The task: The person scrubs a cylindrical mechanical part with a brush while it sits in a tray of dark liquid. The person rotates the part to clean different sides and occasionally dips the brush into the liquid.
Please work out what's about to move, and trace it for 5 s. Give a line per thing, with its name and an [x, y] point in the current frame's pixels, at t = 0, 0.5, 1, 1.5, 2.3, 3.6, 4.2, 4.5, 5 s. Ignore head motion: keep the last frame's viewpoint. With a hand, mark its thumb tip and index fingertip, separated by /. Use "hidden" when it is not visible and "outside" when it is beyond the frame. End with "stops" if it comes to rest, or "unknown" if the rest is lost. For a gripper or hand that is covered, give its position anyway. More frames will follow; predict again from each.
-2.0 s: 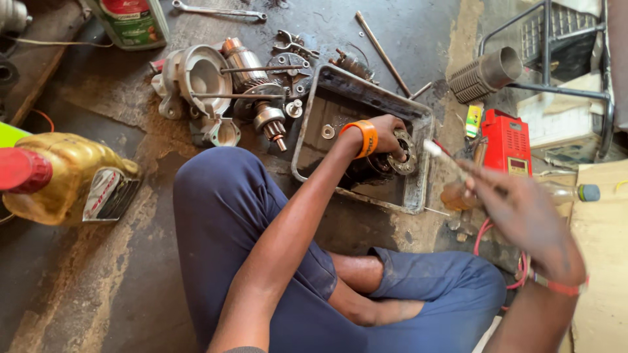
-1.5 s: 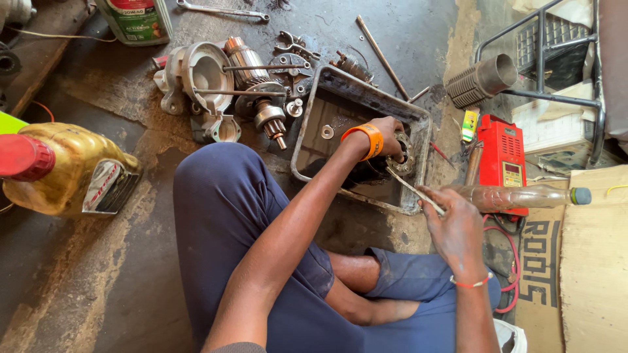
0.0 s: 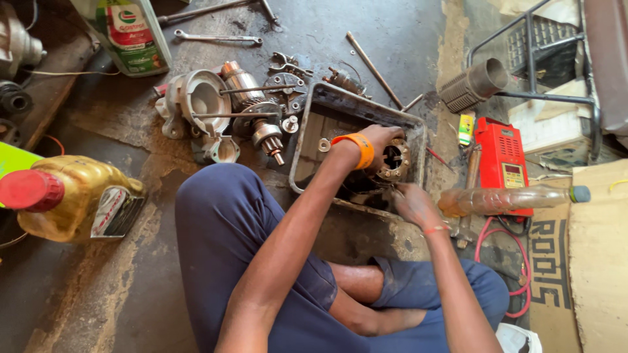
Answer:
toothbrush: [396, 193] [422, 181] [410, 172] [422, 167] [404, 175] [393, 186] [428, 174] [418, 185] [418, 184]
left hand: [384, 169]/[404, 132] [377, 174]/[394, 135] [386, 165]/[394, 136] [382, 162]/[391, 134] [381, 158]/[391, 133] [392, 184]/[404, 137] [395, 178]/[393, 134] [399, 174]/[371, 128] [393, 183]/[388, 125]
right hand: [396, 192]/[396, 189] [432, 203]/[428, 197] [421, 185]/[418, 172] [431, 176]/[426, 165] [412, 187]/[412, 177] [396, 200]/[395, 196] [429, 187]/[422, 185] [427, 195]/[418, 180] [425, 195]/[417, 180]

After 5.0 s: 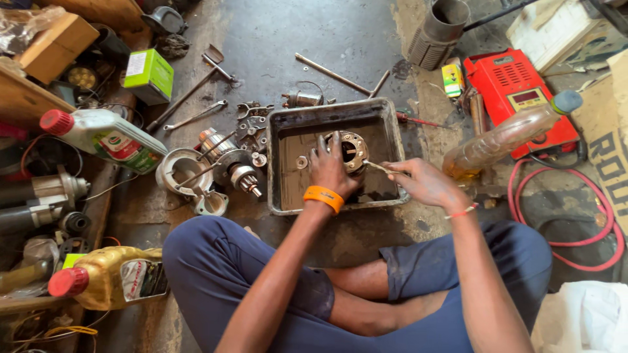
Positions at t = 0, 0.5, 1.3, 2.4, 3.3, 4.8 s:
black cylindrical starter motor housing: [347, 159] [343, 163] [345, 164] [344, 166] [341, 172] [338, 170]
toothbrush: [385, 170] [370, 181] [381, 178] [381, 180] [383, 182] [392, 175]
left hand: [365, 178]/[334, 130] [347, 190]/[338, 133] [356, 190]/[338, 136] [358, 187]/[346, 137] [355, 175]/[349, 145] [355, 177]/[332, 131]
right hand: [393, 178]/[386, 166] [386, 186]/[380, 180] [389, 185]/[383, 174] [390, 191]/[381, 181] [397, 192]/[389, 184] [400, 186]/[400, 177]

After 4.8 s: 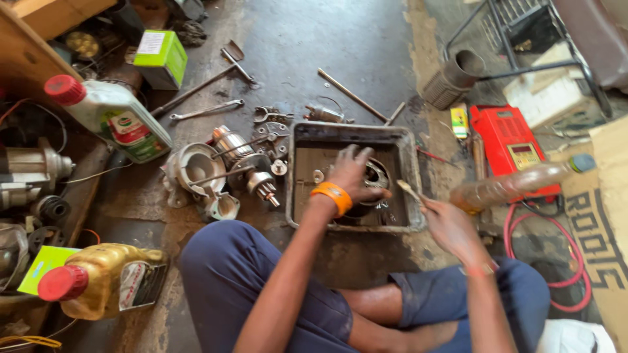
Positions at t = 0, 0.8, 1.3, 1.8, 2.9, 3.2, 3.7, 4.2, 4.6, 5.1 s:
toothbrush: [415, 197] [395, 185] [398, 207] [406, 212] [400, 186] [397, 188] [394, 197] [398, 191] [408, 179] [404, 179]
left hand: [385, 196]/[367, 147] [379, 198]/[366, 156] [378, 200]/[367, 160] [376, 201]/[374, 155] [390, 165]/[370, 153] [390, 163]/[370, 157] stops
right hand: [424, 209]/[422, 200] [402, 197]/[398, 180] [408, 226]/[407, 211] [406, 217]/[405, 204] [407, 201]/[408, 187] [406, 206]/[408, 192] [403, 209]/[398, 193] [411, 204]/[405, 189] [420, 190]/[411, 174] [416, 190]/[407, 179]

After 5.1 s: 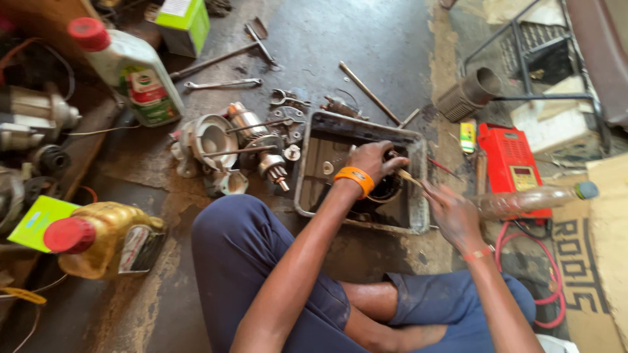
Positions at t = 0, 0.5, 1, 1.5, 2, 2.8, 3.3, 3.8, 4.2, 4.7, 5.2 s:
toothbrush: [417, 183] [414, 182] [406, 216] [440, 208] [401, 161] [384, 173] [404, 177] [414, 179] [425, 185] [440, 203] [410, 210]
left hand: [409, 161]/[393, 149] [407, 162]/[388, 151] [384, 154]/[382, 148] [385, 159]/[387, 148] [370, 163]/[380, 147] [373, 160]/[379, 142] [384, 160]/[384, 151] [390, 161]/[388, 151] [390, 164]/[388, 149] [394, 175]/[385, 170] [376, 188]/[389, 155]
right hand: [427, 196]/[421, 184] [420, 193]/[416, 179] [416, 223]/[411, 218] [455, 228]/[455, 214] [425, 176]/[411, 158] [389, 196]/[385, 180] [409, 196]/[409, 176] [419, 195]/[420, 180] [423, 198]/[424, 181] [444, 226]/[442, 211] [424, 223]/[416, 212]

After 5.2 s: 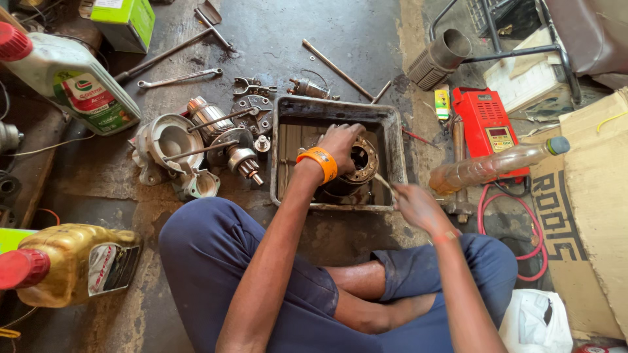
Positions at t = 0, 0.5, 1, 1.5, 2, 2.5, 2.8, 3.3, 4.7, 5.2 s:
toothbrush: [388, 185] [398, 181] [384, 178] [377, 172] [380, 168] [385, 185] [379, 161] [378, 173] [374, 180] [379, 170]
left hand: [349, 167]/[359, 132] [359, 168]/[368, 131] [358, 169]/[365, 123] [359, 166]/[365, 121] [360, 170]/[364, 122] [359, 162]/[363, 128] [361, 153]/[362, 136] [359, 144]/[363, 134] [341, 176]/[370, 140] [366, 176]/[360, 129]
right hand: [402, 196]/[394, 186] [407, 203]/[402, 189] [388, 192]/[388, 175] [381, 192]/[382, 177] [382, 188]/[382, 172] [387, 204]/[387, 190] [385, 180]/[380, 166] [382, 183]/[375, 168] [380, 189]/[380, 187] [383, 190]/[377, 175]

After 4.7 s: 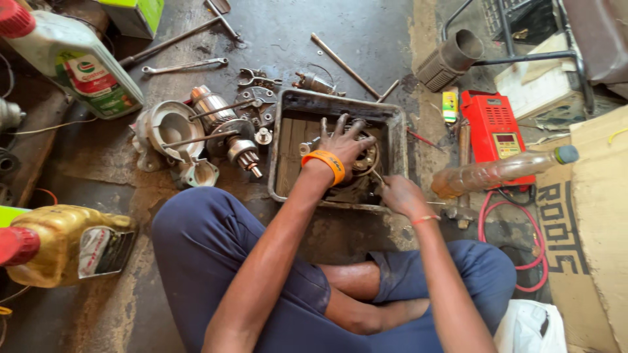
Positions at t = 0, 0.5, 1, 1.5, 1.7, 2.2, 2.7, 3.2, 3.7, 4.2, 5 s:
toothbrush: [378, 176] [382, 167] [377, 169] [378, 156] [374, 161] [379, 157] [387, 158] [382, 186] [377, 153] [379, 157] [386, 182]
left hand: [344, 172]/[374, 136] [369, 173]/[364, 124] [367, 167]/[363, 122] [369, 167]/[366, 122] [367, 170]/[365, 123] [368, 169]/[365, 123] [361, 168]/[359, 115] [352, 146]/[355, 135] [357, 152]/[358, 141] [364, 152]/[360, 144] [336, 124]/[339, 115]
right hand: [383, 186]/[383, 184] [385, 189]/[380, 172] [369, 179]/[366, 168] [371, 179]/[368, 167] [368, 180]/[368, 164] [377, 166]/[379, 147] [396, 175]/[384, 159] [387, 191]/[385, 187] [385, 162]/[383, 153] [387, 172]/[386, 168] [398, 192]/[401, 192]

